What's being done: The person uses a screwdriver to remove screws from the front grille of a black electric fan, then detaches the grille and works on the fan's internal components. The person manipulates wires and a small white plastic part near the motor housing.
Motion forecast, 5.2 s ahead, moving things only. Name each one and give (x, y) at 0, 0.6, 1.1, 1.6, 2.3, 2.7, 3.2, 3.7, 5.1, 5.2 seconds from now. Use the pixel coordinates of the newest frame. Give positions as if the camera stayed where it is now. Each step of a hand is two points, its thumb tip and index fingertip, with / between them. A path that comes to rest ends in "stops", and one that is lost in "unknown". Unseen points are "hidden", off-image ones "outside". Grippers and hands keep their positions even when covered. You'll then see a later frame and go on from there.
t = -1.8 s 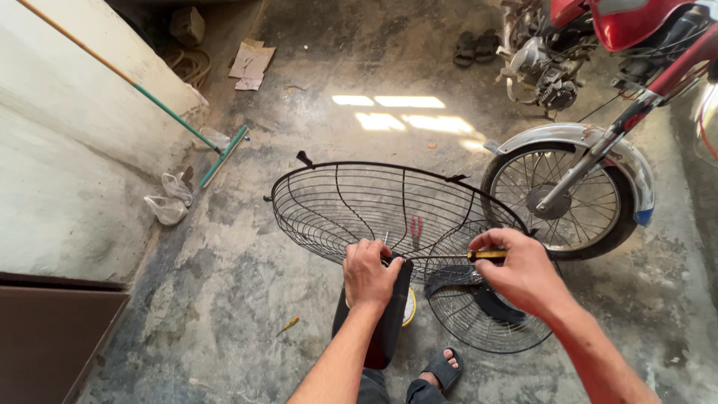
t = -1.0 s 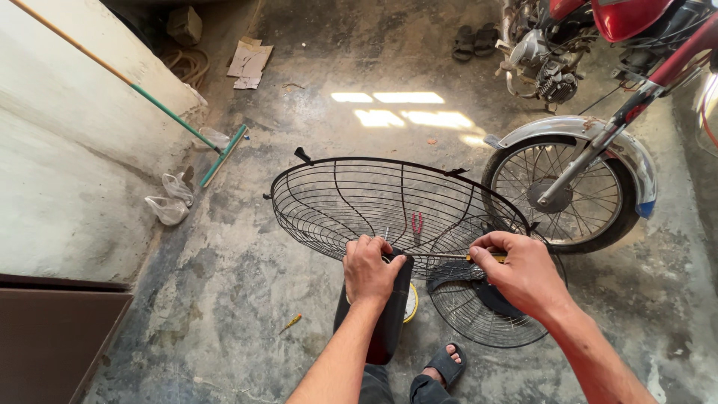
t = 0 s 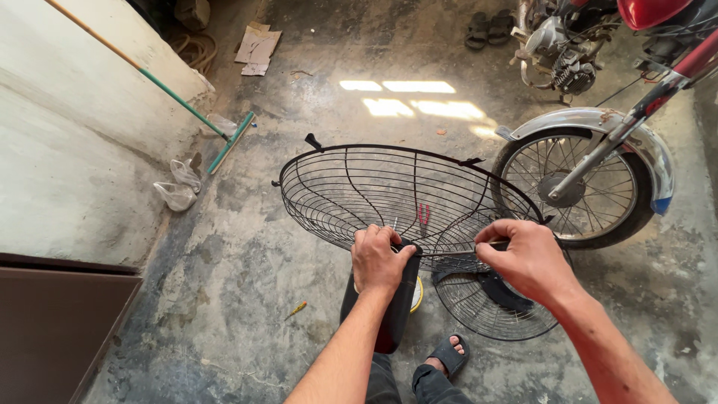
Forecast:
left hand: (414, 249)/(398, 243) (414, 250)/(403, 243) (428, 257)/(422, 253) (427, 251)/(434, 254) (422, 248)/(422, 247) (420, 246)/(420, 247) (425, 243)/(424, 248) (422, 245)/(424, 247) (415, 242)/(420, 244) (415, 243)/(421, 244)
right hand: (480, 248)/(483, 244) (514, 244)/(512, 237) (491, 247)/(496, 265) (485, 238)/(490, 242) (484, 237)/(493, 250) (487, 232)/(493, 256) (497, 230)/(497, 254) (486, 247)/(485, 233) (474, 229)/(483, 227) (474, 230)/(483, 226)

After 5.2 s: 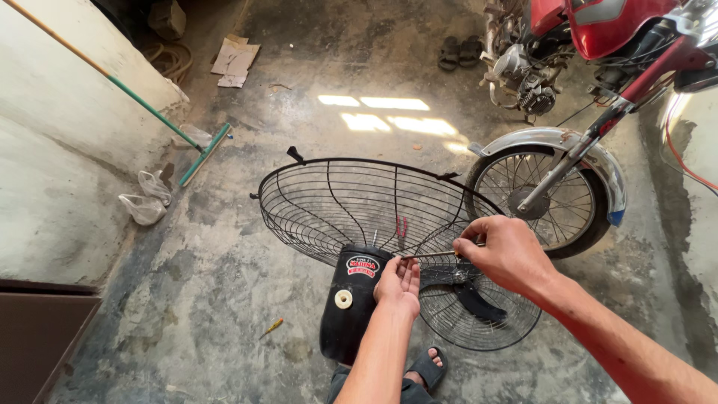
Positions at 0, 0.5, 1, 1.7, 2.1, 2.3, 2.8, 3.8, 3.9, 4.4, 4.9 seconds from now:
right hand: (456, 244)/(464, 240) (461, 257)/(458, 242) (458, 263)/(461, 247) (456, 251)/(460, 236) (459, 245)/(466, 243) (460, 255)/(463, 242) (465, 255)/(475, 244) (469, 248)/(470, 241) (467, 253)/(468, 239) (468, 253)/(469, 240) (473, 247)/(479, 244)

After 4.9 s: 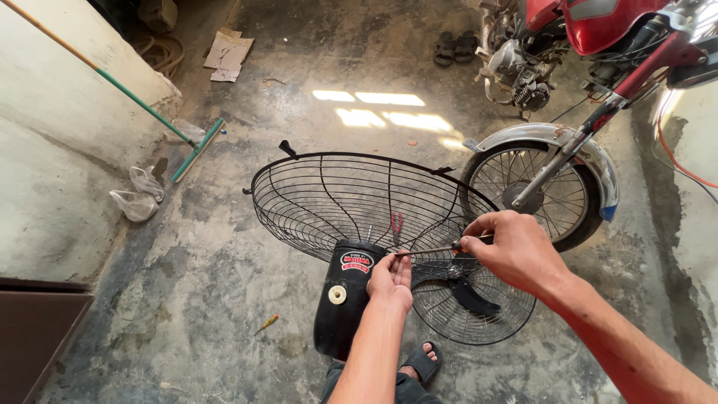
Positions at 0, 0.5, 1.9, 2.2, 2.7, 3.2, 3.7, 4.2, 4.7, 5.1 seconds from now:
right hand: (464, 240)/(469, 237) (462, 244)/(465, 230) (452, 246)/(452, 227) (449, 237)/(457, 226) (454, 241)/(454, 223) (451, 230)/(465, 234) (458, 240)/(459, 231) (456, 228)/(467, 232) (460, 242)/(456, 229) (459, 232)/(464, 232)

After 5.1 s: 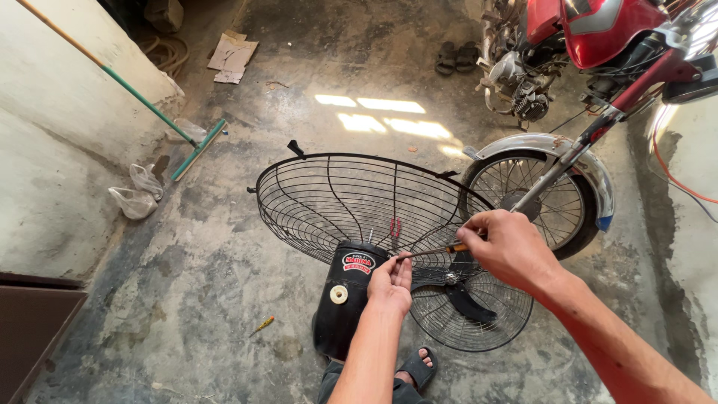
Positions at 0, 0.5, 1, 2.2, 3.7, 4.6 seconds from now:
yellow and black screwdriver: (451, 248) (447, 245) (445, 243) (447, 248) (447, 245) (444, 234)
right hand: (462, 232)/(466, 233) (460, 241)/(461, 234) (450, 240)/(455, 229) (456, 237)/(460, 234) (461, 220)/(481, 256) (451, 237)/(448, 226)

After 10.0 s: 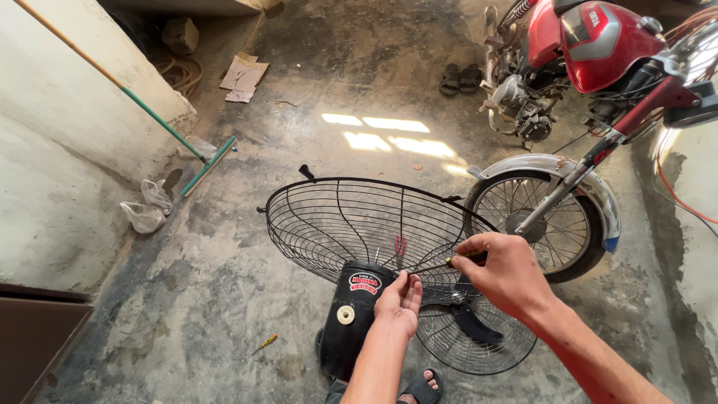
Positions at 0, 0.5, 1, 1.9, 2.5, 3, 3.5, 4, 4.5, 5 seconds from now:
yellow and black screwdriver: (450, 261) (456, 296) (401, 343) (415, 324) (403, 326) stops
black electric fan with wire grille: (377, 256) (377, 256) (381, 258) (389, 260) stops
left hand: (404, 272)/(405, 276) (402, 279)/(405, 283) (379, 274)/(384, 279) (383, 259)/(389, 266) stops
right hand: (456, 260)/(459, 250) (464, 310)/(457, 289) (406, 285)/(405, 287) (409, 277)/(412, 286) (409, 277)/(411, 285) (410, 278)/(412, 283) stops

